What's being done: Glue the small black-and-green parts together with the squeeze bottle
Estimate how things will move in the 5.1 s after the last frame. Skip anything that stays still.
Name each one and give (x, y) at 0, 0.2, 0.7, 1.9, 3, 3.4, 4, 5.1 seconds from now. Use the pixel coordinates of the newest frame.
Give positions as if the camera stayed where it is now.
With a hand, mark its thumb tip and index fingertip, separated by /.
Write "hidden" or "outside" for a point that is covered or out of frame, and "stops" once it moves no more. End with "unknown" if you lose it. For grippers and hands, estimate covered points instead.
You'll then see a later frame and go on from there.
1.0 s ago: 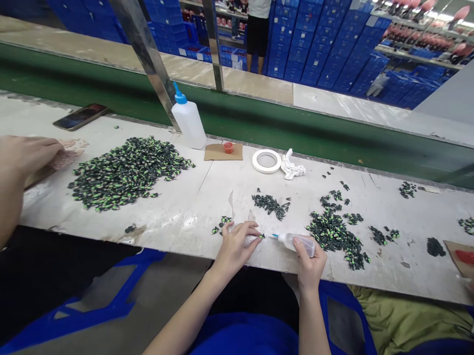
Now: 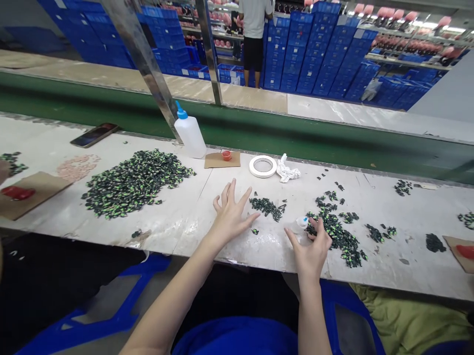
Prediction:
small black-and-green part: (255, 232) (255, 232) (255, 232) (255, 232) (255, 232) (255, 232) (255, 232) (264, 243)
tiny black piece: hidden hidden hidden (266, 230) hidden hidden hidden (267, 241)
left hand: (260, 213)/(252, 187) (262, 209)/(259, 179) (255, 197)/(256, 200) (240, 303)/(266, 232) (221, 242)/(234, 243) (241, 233)/(244, 241) (249, 231)/(257, 226) (259, 244)/(266, 242)
right hand: (288, 228)/(318, 215) (292, 238)/(324, 229) (283, 245)/(290, 241) (261, 246)/(266, 232) (248, 282)/(245, 279) (248, 282)/(242, 286) (259, 287)/(256, 282) (268, 246)/(265, 244)

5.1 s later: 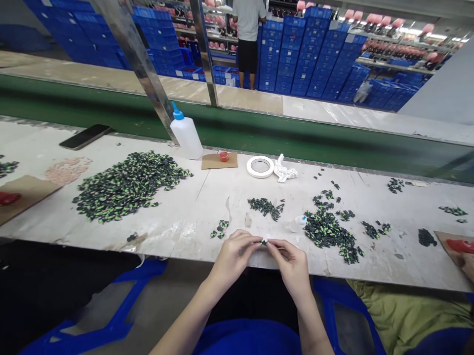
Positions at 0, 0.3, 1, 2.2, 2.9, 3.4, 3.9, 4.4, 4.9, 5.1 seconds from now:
small clear squeeze bottle with blue tip: (298, 223) (298, 223) (298, 223) (298, 223) (301, 228) (288, 237) (278, 236) stops
small black-and-green part: (264, 243) (263, 245) (264, 250) (298, 249) hidden hidden hidden hidden hidden hidden
small black-and-green part: hidden hidden hidden hidden (244, 227) (253, 234) stops
tiny black piece: (267, 241) (265, 244) (265, 250) (300, 249) hidden hidden hidden hidden hidden hidden
left hand: (259, 244)/(266, 241) (259, 247)/(265, 246) (263, 252)/(268, 251) (226, 232)/(232, 228) (241, 227)/(246, 229) (250, 233)/(252, 231) stops
right hand: (268, 246)/(264, 244) (266, 248)/(264, 249) (266, 254)/(270, 234) (300, 253)/(300, 244) (293, 230)/(301, 228) (288, 234)/(287, 241) (275, 233)/(277, 242) (277, 230)/(280, 243) stops

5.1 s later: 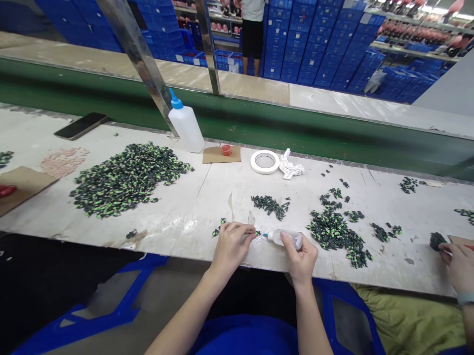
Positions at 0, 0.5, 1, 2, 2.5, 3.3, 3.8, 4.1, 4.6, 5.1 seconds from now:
small clear squeeze bottle with blue tip: (284, 239) (307, 224) (302, 223) stops
small black-and-green part: (258, 233) (257, 234) (257, 234) (256, 233) (260, 236) (266, 248) (267, 253) (270, 256) (267, 259) (266, 259)
tiny black piece: hidden hidden hidden (267, 237) (263, 235) (267, 248) (268, 254) (271, 256) (267, 260) (267, 259)
left hand: (254, 233)/(255, 233) (251, 214)/(255, 213) (253, 204)/(258, 206) (253, 233)/(258, 230) (254, 235)/(261, 236) (263, 249)/(266, 248) (264, 256)/(269, 254) (265, 258)/(271, 256) (261, 261)/(267, 261) (263, 259)/(268, 259)
right hand: (284, 233)/(286, 247) (297, 228)/(312, 223) (302, 236)/(328, 228) (270, 237)/(266, 235) (264, 237)/(262, 237) (271, 253)/(267, 256) (273, 257)/(274, 241) (274, 258)/(278, 241) (272, 262)/(273, 242) (270, 261)/(273, 248)

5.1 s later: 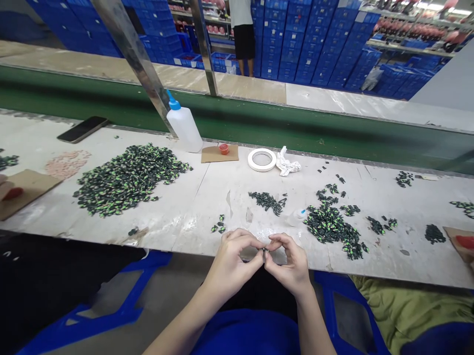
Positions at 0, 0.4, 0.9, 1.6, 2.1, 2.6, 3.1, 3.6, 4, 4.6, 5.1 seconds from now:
small clear squeeze bottle with blue tip: (298, 216) (298, 216) (299, 217) (305, 232) (286, 233) (285, 232) (283, 232) (298, 232) (304, 217) (300, 221) (300, 221)
small black-and-green part: (264, 250) (284, 240) hidden hidden hidden hidden hidden hidden hidden hidden hidden
tiny black piece: (264, 250) (285, 240) hidden hidden hidden hidden hidden hidden hidden hidden hidden
left hand: (260, 251)/(265, 251) (234, 233)/(238, 227) (221, 219)/(225, 224) (258, 235)/(262, 237) (256, 232)/(256, 229) (257, 232)/(256, 231) (256, 232)/(256, 230) (256, 233)/(256, 230) (264, 213)/(265, 215) (268, 226)/(274, 232) (255, 235)/(259, 232)
right hand: (267, 252)/(269, 239) (289, 244)/(285, 244) (290, 222)/(301, 215) (308, 232)/(307, 230) (285, 228)/(286, 236) (285, 227)/(285, 237) (283, 228)/(284, 237) (298, 228)/(298, 232) (294, 219)/(315, 218) (277, 238)/(276, 233) (279, 235)/(274, 236)

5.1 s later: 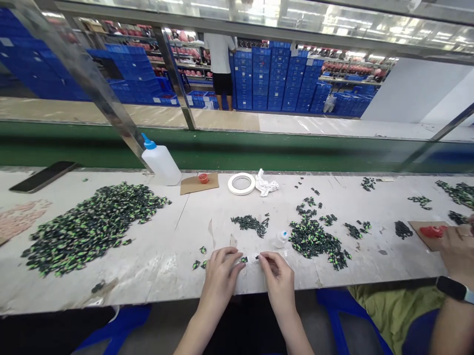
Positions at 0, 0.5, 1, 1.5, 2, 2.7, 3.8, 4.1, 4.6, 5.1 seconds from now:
small clear squeeze bottle with blue tip: (279, 239) (279, 239) (279, 239) (279, 239) (279, 239) (278, 237) (275, 248) (264, 252) stops
small black-and-green part: (244, 259) (248, 259) (248, 262) (251, 268) (264, 269) hidden hidden hidden hidden hidden
tiny black piece: (257, 257) (250, 257) (249, 260) (252, 268) (265, 269) hidden hidden hidden hidden hidden
left hand: (239, 261)/(243, 257) (237, 258)/(244, 258) (244, 264)/(248, 262) (248, 272)/(251, 270) (254, 271)/(255, 254) (189, 251)/(210, 244) (235, 252)/(244, 248) (238, 251)/(243, 252) stops
right hand: (261, 256)/(258, 258) (253, 256)/(251, 259) (252, 263)/(251, 265) (254, 275)/(256, 258) (271, 273)/(267, 270) (274, 243)/(280, 232) (276, 243)/(276, 244) (263, 248)/(266, 255) (262, 245)/(264, 253) (264, 244)/(265, 253)

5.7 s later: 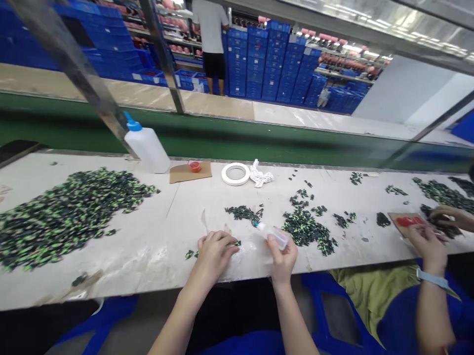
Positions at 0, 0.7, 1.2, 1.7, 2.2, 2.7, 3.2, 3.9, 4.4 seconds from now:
small clear squeeze bottle with blue tip: (272, 234) (233, 230) (233, 230) (233, 230) (233, 230) (233, 230) (233, 230) (233, 230) (251, 230)
small black-and-green part: (238, 244) (223, 253) (230, 260) (238, 252) (238, 250) (241, 257) (254, 253) hidden hidden
tiny black piece: hidden hidden (256, 218) (248, 248) (241, 249) (241, 257) (256, 253) hidden hidden
left hand: (235, 245)/(238, 244) (219, 255)/(219, 254) (226, 263)/(228, 261) (233, 255)/(238, 251) (231, 252)/(240, 251) (237, 258)/(242, 256) (241, 258)/(245, 244) (199, 248)/(211, 249) (214, 246)/(208, 252)
right hand: (271, 235)/(274, 232) (255, 230)/(257, 221) (258, 219)/(256, 218) (252, 249)/(246, 247) (243, 253)/(239, 251) (243, 260)/(245, 248) (258, 255)/(259, 246) (236, 237)/(247, 219) (244, 240)/(252, 233)

